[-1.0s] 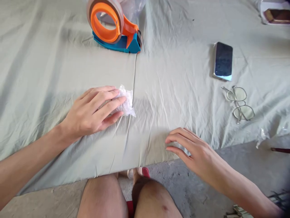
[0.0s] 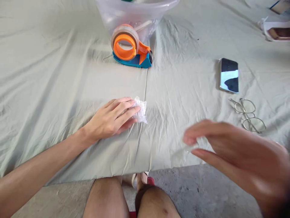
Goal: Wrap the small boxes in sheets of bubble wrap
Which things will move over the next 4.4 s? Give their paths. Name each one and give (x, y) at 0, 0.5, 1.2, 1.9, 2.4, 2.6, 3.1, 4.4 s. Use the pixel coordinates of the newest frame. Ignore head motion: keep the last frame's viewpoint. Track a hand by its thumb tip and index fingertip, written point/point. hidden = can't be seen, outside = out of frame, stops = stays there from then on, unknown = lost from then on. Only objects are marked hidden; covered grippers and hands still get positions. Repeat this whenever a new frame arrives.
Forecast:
strip of clear tape: hidden (137, 95) (135, 98) (136, 101) hidden hidden hidden hidden
left hand: (133, 117)/(143, 109) (134, 117)/(142, 109) (135, 117)/(139, 115) (135, 116)/(141, 112) (134, 114)/(140, 115) (134, 116)/(141, 117) (134, 116)/(139, 116) (136, 119)/(137, 111)

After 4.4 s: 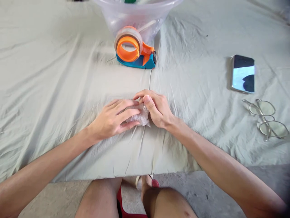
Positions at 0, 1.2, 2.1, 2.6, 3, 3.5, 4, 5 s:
bubble wrap sheet: (140, 115) (134, 106) (136, 102) (130, 100) (124, 98) stops
strip of clear tape: hidden hidden hidden (141, 98) (137, 102) (198, 190) (192, 181) (185, 169)
left hand: (139, 120)/(140, 113) (128, 112)/(137, 99) (127, 109)/(145, 104) (122, 106)/(137, 98) (123, 101)/(122, 93) (125, 103)/(119, 90) (126, 105)/(120, 88) (121, 99)/(119, 85)
right hand: (144, 94)/(134, 104) (142, 108)/(134, 95) (136, 101)/(141, 101) (143, 96)/(147, 99) (146, 105)/(143, 104) (187, 169)/(182, 149) (185, 171)/(170, 151) (194, 172)/(198, 162)

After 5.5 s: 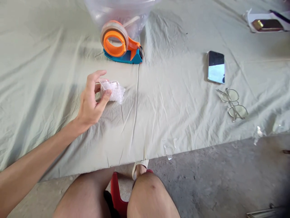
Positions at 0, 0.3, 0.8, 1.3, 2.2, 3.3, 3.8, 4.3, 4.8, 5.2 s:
bubble wrap sheet: (113, 91) (116, 95) (113, 99) (115, 107) (109, 99) (112, 100) (119, 99) (121, 101) (119, 104) (121, 108)
small brown box: hidden hidden hidden hidden (109, 87) (119, 84) (127, 78) (146, 68) (156, 68) (156, 70)
left hand: (112, 90)/(107, 73) (110, 92)/(115, 84) (99, 95)/(109, 81) (100, 103)/(109, 96) (99, 83)/(98, 77) (103, 86)/(114, 81) (107, 99)/(107, 90) (111, 102)/(114, 89) (110, 104)/(113, 82) (108, 98)/(112, 85)

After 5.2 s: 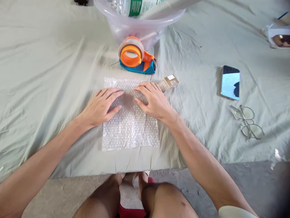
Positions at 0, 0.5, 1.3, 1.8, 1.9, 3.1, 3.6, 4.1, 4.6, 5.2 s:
small brown box: (169, 83) (169, 83) (169, 83) (169, 83) (169, 83) (169, 83) (169, 83) (168, 81) (131, 103) (132, 102)
strip of clear tape: hidden hidden (181, 164) (176, 164) (179, 161) (181, 163) (181, 171) hidden hidden hidden
left hand: (120, 106)/(124, 93) (124, 114)/(125, 93) (125, 118)/(126, 93) (125, 117)/(126, 93) (124, 117)/(126, 94) (123, 114)/(125, 94) (123, 114)/(125, 94) (121, 111)/(125, 94) (120, 112)/(122, 86) (120, 112)/(122, 85)
right hand: (136, 98)/(133, 93) (140, 97)/(135, 90) (179, 174)/(186, 159) (182, 171)/(174, 170) (187, 171)/(183, 171) (188, 175)/(181, 167) (188, 182)/(182, 161) (169, 88)/(164, 74) (134, 109)/(125, 94) (135, 108)/(131, 89)

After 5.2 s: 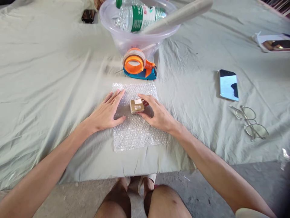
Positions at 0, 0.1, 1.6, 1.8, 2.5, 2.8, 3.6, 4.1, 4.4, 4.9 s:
left hand: (124, 116)/(126, 91) (124, 116)/(125, 90) (121, 101)/(110, 111) (125, 101)/(115, 110) (125, 103)/(119, 110) (126, 103)/(124, 108) (130, 104)/(130, 107) (132, 103)/(134, 108) (133, 104)/(126, 90) (135, 106)/(131, 97)
right hand: (139, 112)/(135, 95) (139, 111)/(135, 95) (152, 104)/(156, 90) (153, 103)/(157, 88) (147, 98)/(144, 97) (136, 112)/(135, 107) (136, 112)/(131, 112) (142, 105)/(139, 105) (139, 104)/(142, 102) (137, 105)/(135, 101)

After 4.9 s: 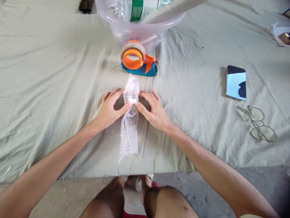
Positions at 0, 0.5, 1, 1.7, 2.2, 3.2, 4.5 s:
bubble wrap sheet: (130, 117) (129, 123) (129, 126) (137, 115) (133, 109) (134, 102) (133, 107)
left hand: (133, 104)/(129, 94) (133, 103)/(130, 94) (124, 109)/(133, 109) (128, 108)/(128, 112) (133, 109)/(128, 110) (129, 106)/(129, 103) (135, 115)/(134, 99)
right hand: (134, 103)/(133, 98) (135, 103)/(133, 99) (144, 109)/(133, 105) (138, 110)/(135, 106) (133, 116)/(135, 108) (136, 104)/(144, 109) (132, 115)/(132, 101)

